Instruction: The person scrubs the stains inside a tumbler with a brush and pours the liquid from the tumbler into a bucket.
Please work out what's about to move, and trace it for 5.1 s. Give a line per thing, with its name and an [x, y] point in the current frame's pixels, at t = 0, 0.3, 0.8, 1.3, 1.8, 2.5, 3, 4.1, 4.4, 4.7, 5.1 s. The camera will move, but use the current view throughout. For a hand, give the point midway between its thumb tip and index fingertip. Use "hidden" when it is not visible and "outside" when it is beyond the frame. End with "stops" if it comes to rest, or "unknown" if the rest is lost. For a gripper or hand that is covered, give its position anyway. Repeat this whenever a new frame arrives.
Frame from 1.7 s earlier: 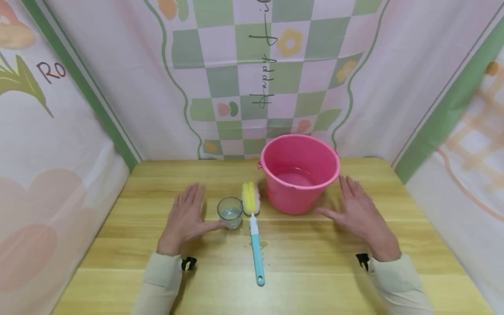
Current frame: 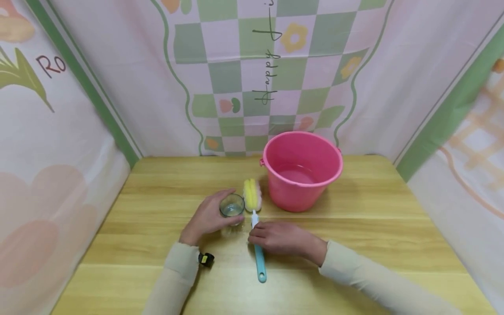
yellow sponge brush with blue handle: [256, 227] [256, 228] [251, 225] [252, 209] [253, 180] [248, 166] [243, 155] [233, 170] [232, 173] [232, 177] [231, 183]
right hand: [266, 241] [263, 244] [258, 242] [259, 218] [259, 179] [253, 159] [248, 145] [237, 159] [237, 164] [236, 169] [236, 176]

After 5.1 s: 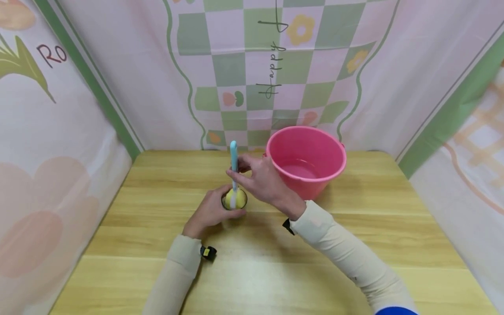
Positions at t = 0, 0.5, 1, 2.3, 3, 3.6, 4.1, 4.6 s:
yellow sponge brush with blue handle: [234, 177] [234, 177] [237, 165] [232, 170] [232, 167] [228, 175] [229, 165] [227, 175]
right hand: [239, 170] [239, 179] [241, 164] [235, 170] [234, 167] [232, 177] [231, 164] [231, 177]

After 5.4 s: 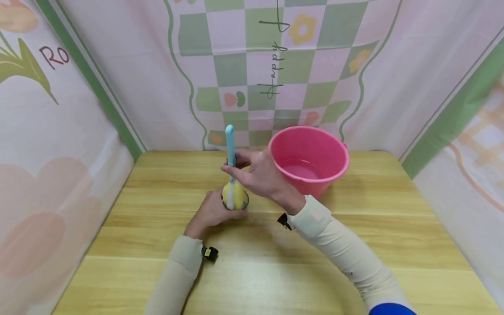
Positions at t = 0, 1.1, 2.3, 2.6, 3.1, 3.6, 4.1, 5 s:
right hand: [235, 170] [237, 175] [239, 177] [240, 168] [239, 178] [241, 168] [238, 179] [238, 175]

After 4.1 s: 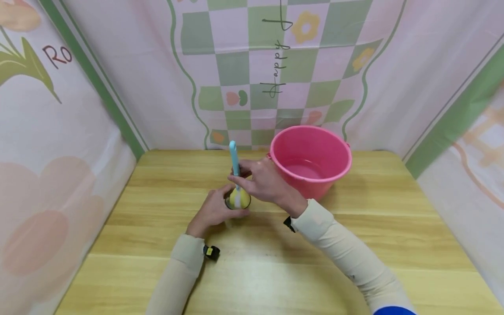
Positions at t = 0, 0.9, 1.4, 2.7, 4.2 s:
yellow sponge brush with blue handle: [236, 176] [236, 173] [237, 170] [235, 171] [236, 165]
right hand: [241, 178] [241, 174] [241, 172] [240, 172] [238, 164]

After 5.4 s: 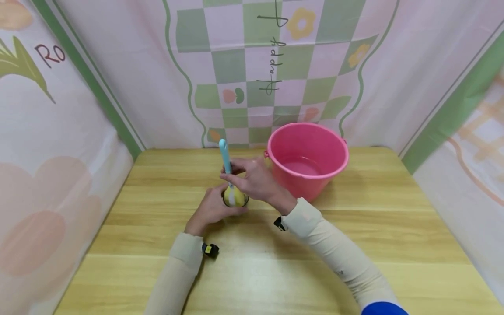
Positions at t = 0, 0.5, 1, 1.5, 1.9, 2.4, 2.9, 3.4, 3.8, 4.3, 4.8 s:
yellow sponge brush with blue handle: [229, 174] [231, 164] [230, 173] [231, 168] [232, 173] [234, 168] [237, 164] [237, 171] [236, 166] [236, 172] [238, 162]
right hand: [232, 176] [233, 165] [233, 175] [234, 170] [235, 176] [236, 170] [239, 165] [241, 174] [239, 169] [240, 176] [241, 163]

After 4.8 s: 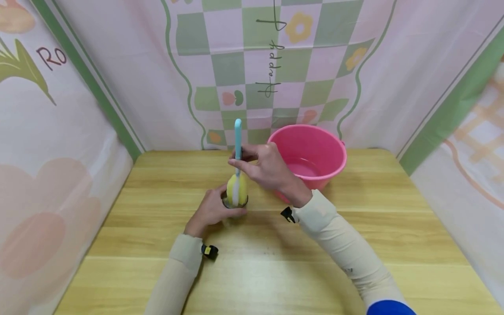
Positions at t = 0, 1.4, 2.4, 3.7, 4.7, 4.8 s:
yellow sponge brush with blue handle: [238, 163] [230, 175] [231, 170] [231, 172] [234, 174] [235, 171]
right hand: [241, 164] [233, 178] [233, 171] [234, 174] [237, 177] [238, 174]

